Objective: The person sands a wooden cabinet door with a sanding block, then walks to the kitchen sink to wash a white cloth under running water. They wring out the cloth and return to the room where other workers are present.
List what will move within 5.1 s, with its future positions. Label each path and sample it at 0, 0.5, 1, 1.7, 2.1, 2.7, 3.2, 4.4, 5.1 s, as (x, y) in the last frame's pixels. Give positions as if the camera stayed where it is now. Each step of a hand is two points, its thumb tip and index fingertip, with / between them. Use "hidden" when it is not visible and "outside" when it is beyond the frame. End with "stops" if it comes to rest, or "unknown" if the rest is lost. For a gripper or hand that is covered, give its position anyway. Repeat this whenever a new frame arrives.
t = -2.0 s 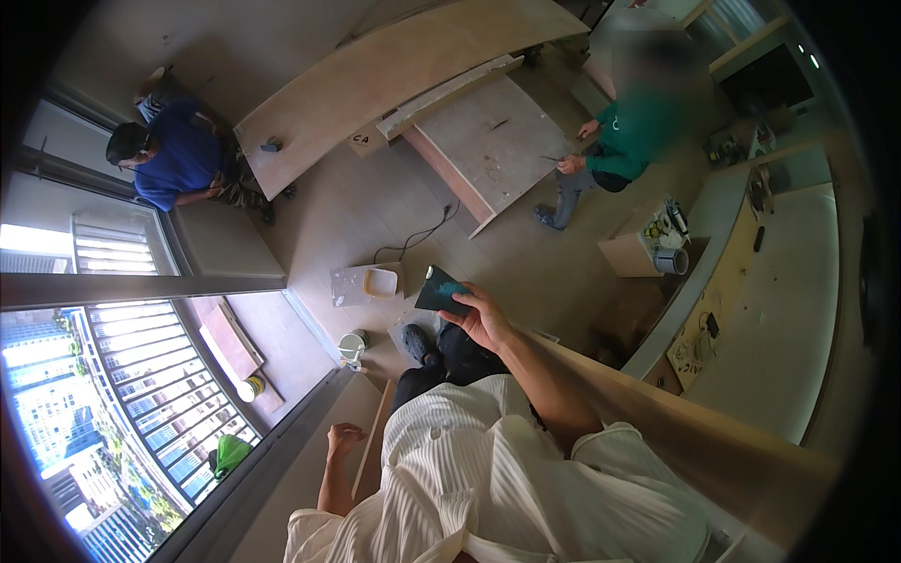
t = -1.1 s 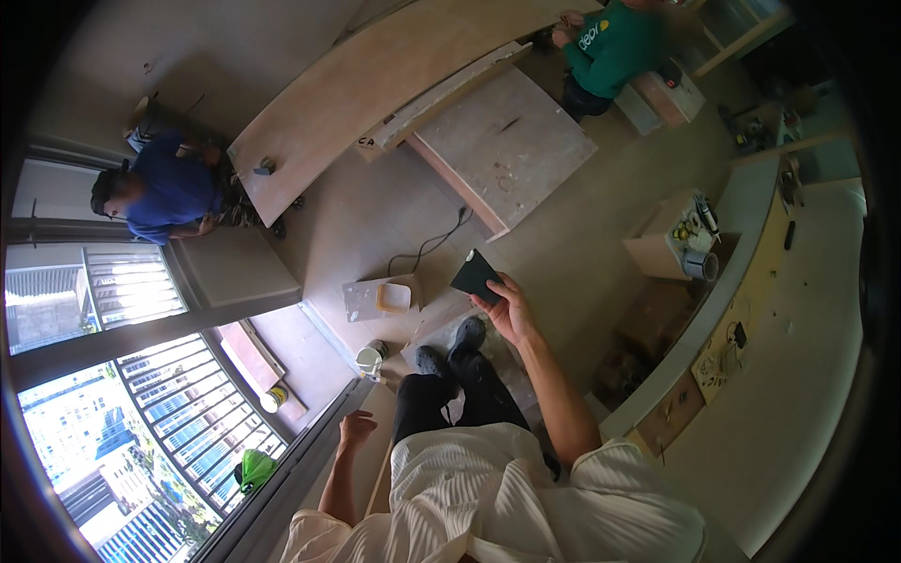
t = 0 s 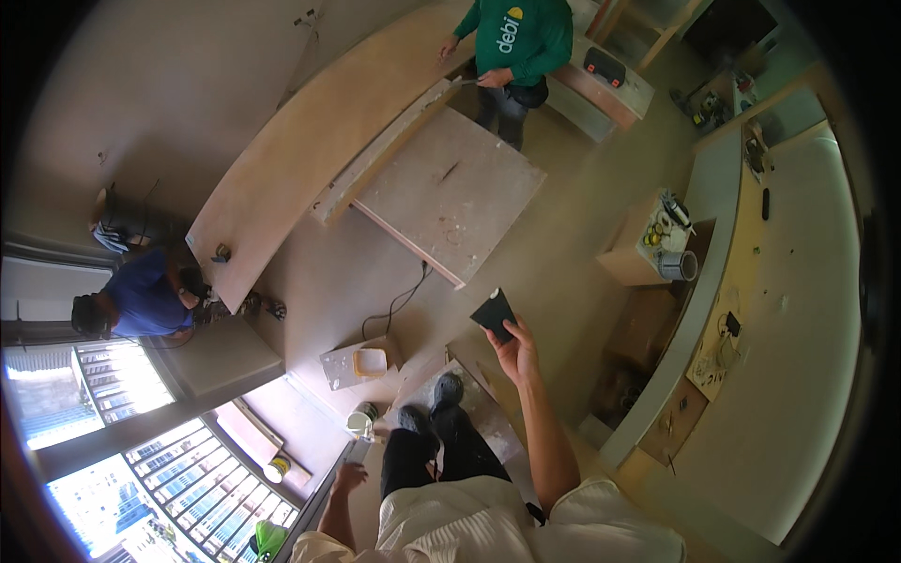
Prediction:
dark blue putty scraper: (496, 315) (530, 306) (599, 312) (564, 307) (586, 313) (617, 253) (643, 238) (665, 228) (661, 241)
left hand: (365, 469)/(368, 466) (342, 354)/(342, 343) (491, 254)/(497, 250) (441, 290)/(451, 270) (442, 289)/(452, 272) (450, 296)/(448, 278) (456, 315)/(449, 308) (589, 206)/(587, 206) (574, 155)/(570, 156)
right hand: (508, 321)/(504, 312) (544, 316)/(542, 304) (601, 324)/(604, 317) (563, 316)/(568, 310) (584, 321)/(590, 316) (618, 260)/(620, 254) (645, 241)/(645, 236) (667, 232)/(667, 233) (657, 237)/(663, 241)

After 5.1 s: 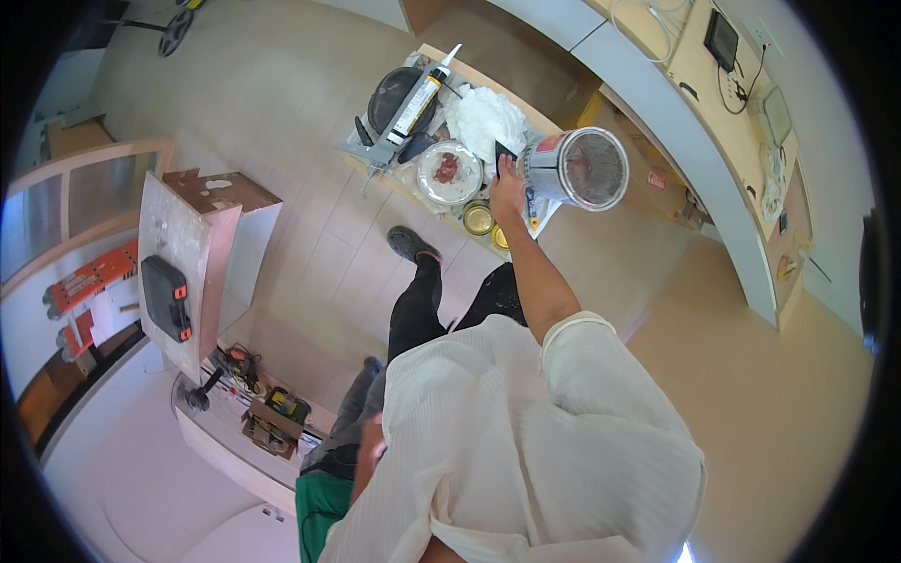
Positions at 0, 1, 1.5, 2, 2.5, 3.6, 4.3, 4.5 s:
dark blue putty scraper: (504, 159) (510, 191) (512, 208) (526, 218) hidden hidden hidden hidden
round white cloth: (487, 122) (487, 122) (491, 124) (485, 94) (170, 89) (63, 95) hidden (34, 165)
left hand: (386, 421)/(385, 412) (341, 242)/(343, 234) (477, 132)/(462, 129) (480, 120)/(483, 122) (175, 100)/(183, 93) (67, 106)/(70, 99) (40, 187)/(41, 188) (34, 203)/(35, 205)
right hand: (498, 176)/(505, 154) (518, 200)/(524, 195) (523, 213)/(528, 206) (543, 229)/(559, 225) (332, 108)/(332, 100) (72, 76)/(68, 88) unknown

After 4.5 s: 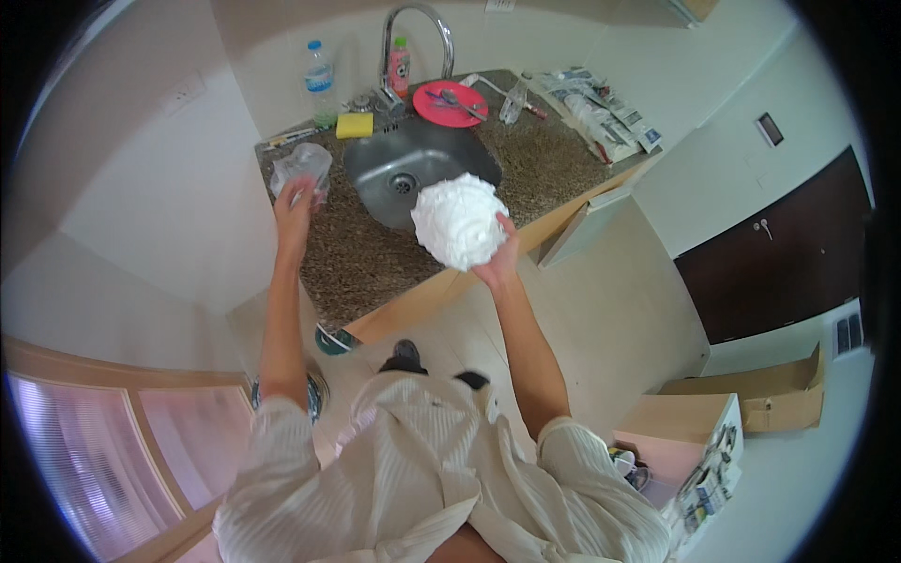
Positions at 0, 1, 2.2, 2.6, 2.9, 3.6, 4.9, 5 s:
round white cloth: (459, 221) (421, 141) (414, 162) (416, 154) (418, 171) (414, 164) (414, 170) (415, 179)
left hand: (311, 182)/(314, 179) (374, 105)/(372, 103) (382, 104)/(382, 108) (391, 154)/(374, 154) (395, 180)/(395, 188) (399, 172)/(401, 184) (404, 187)/(410, 180) (409, 185)/(415, 179)
right hand: (501, 216)/(473, 202) (435, 124)/(412, 129) (431, 147)/(413, 150) (430, 148)/(412, 150) (430, 155)/(416, 161) (421, 168)/(421, 169) (415, 177)/(418, 182) (413, 172)/(414, 176)

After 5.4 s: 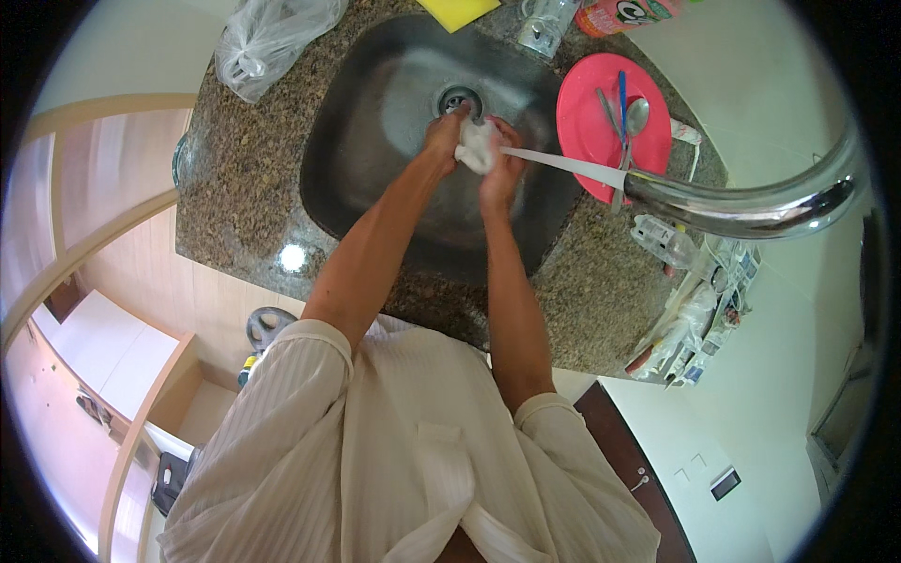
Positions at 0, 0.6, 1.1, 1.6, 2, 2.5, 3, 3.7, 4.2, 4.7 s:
round white cloth: (477, 144) (479, 124) (496, 123) (487, 137) (484, 139) (473, 132) (479, 135) (487, 139) (493, 142) (478, 149)
left hand: (461, 100)/(475, 112) (474, 100)/(490, 110) (448, 97)/(474, 104) (455, 93)/(470, 98) (466, 104)/(473, 113) (473, 107)/(487, 119) (462, 103)/(479, 107) (478, 103)/(490, 113) (483, 122)/(484, 112) (463, 105)/(477, 115)
right hand: (496, 134)/(490, 119) (494, 124)/(485, 114) (557, 128)/(538, 105) (551, 144)/(537, 134) (535, 139)/(518, 115) (490, 119)/(480, 118) (518, 121)/(503, 102) (477, 128)/(486, 98) (540, 130)/(524, 118) (486, 136)/(494, 123)

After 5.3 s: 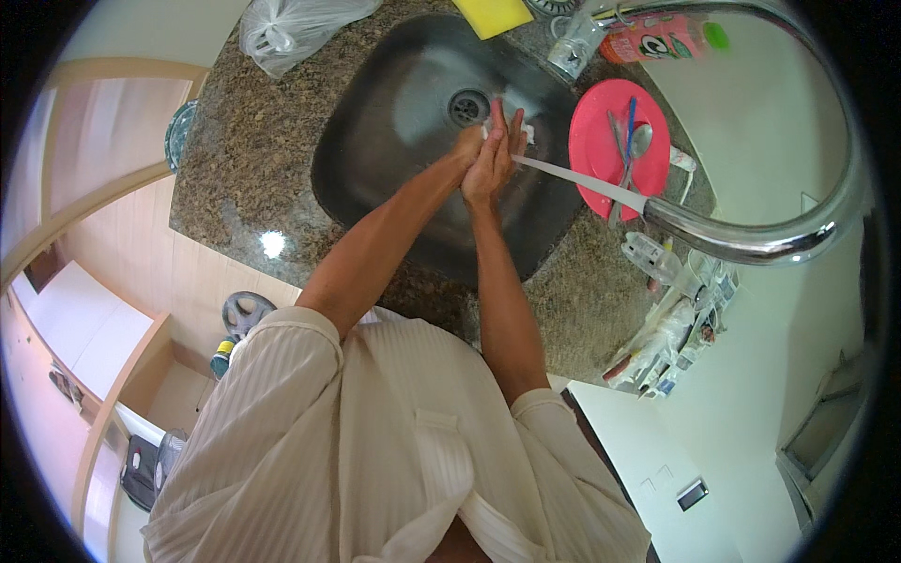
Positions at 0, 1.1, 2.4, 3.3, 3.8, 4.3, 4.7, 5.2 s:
round white cloth: (504, 134) (492, 152) (505, 162) (494, 157) (502, 156) (512, 159) (507, 155) (518, 151)
left hand: (494, 121)/(505, 128) (493, 116)/(515, 124) (502, 128)/(520, 140) (472, 112)/(484, 125) (503, 122)/(518, 133) (519, 123)/(532, 138) (466, 117)/(491, 129) (479, 121)/(497, 128)
right hand: (499, 133)/(498, 106) (528, 119)/(504, 114) (541, 145)/(529, 137) (544, 155)/(530, 137) (528, 122)/(516, 119) (545, 140)/(530, 126) (562, 163)/(550, 129) (572, 162)/(563, 129)

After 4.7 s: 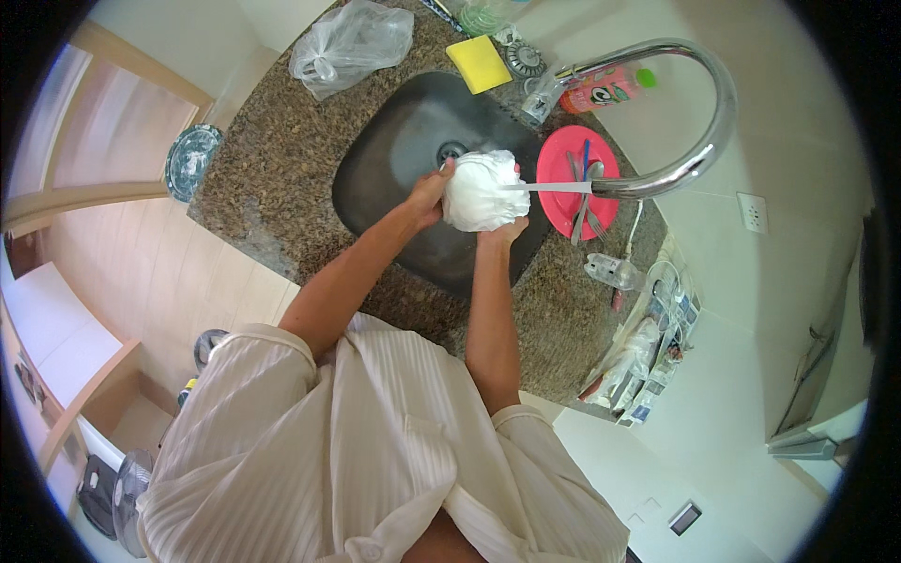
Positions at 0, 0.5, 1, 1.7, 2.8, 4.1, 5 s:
round white cloth: (484, 191) (494, 188) (481, 187) (483, 186) (480, 190) (469, 192) (480, 173)
left hand: (453, 159)/(471, 171) (463, 163)/(476, 171) (484, 162)/(497, 172) (485, 169)/(493, 175) (488, 156)/(497, 170) (480, 158)/(492, 168) (480, 146)/(487, 149)
right hand: (530, 197)/(520, 169) (538, 195)/(530, 168) (494, 163)/(482, 160) (508, 177)/(498, 165) (504, 163)/(498, 154) (501, 154)/(485, 155) (512, 192)/(514, 179)

